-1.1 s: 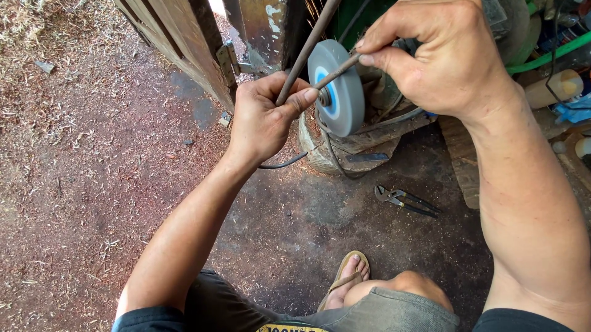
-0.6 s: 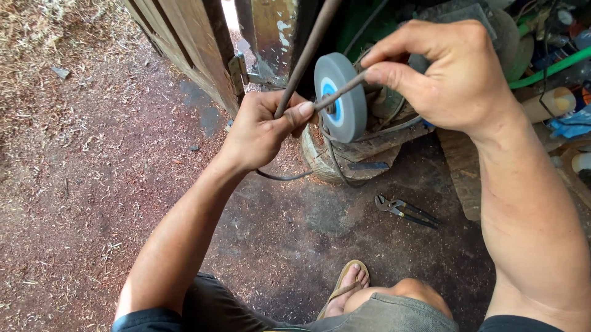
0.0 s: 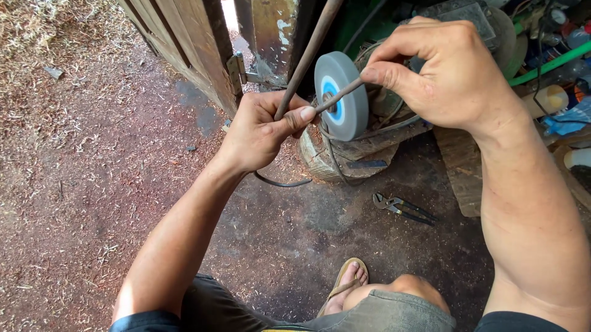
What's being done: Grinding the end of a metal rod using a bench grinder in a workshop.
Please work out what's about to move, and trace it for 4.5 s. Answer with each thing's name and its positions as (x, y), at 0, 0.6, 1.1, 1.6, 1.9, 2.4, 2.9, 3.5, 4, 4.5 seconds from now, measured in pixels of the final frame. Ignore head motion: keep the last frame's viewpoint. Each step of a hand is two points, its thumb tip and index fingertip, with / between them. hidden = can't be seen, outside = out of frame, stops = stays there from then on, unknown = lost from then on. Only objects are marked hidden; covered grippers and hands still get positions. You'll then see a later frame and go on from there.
short thin metal rod: (339, 95) (345, 83) stops
long rusty metal rod: (307, 55) (328, 59) (325, 58) (323, 60) (322, 60) (317, 59) (325, 63) (319, 63) stops
left hand: (314, 112)/(312, 121) (326, 105)/(321, 108) (326, 104)/(322, 106) (327, 104)/(322, 107) (326, 105)/(321, 105) (322, 103)/(318, 101) (320, 97)/(316, 109) (322, 96)/(320, 107) stops
right hand: (365, 74)/(373, 68) (365, 61)/(370, 50) (363, 61)/(367, 49) (360, 59)/(366, 47) (364, 61)/(368, 51) (361, 63)/(367, 52) (363, 53)/(371, 49) stops

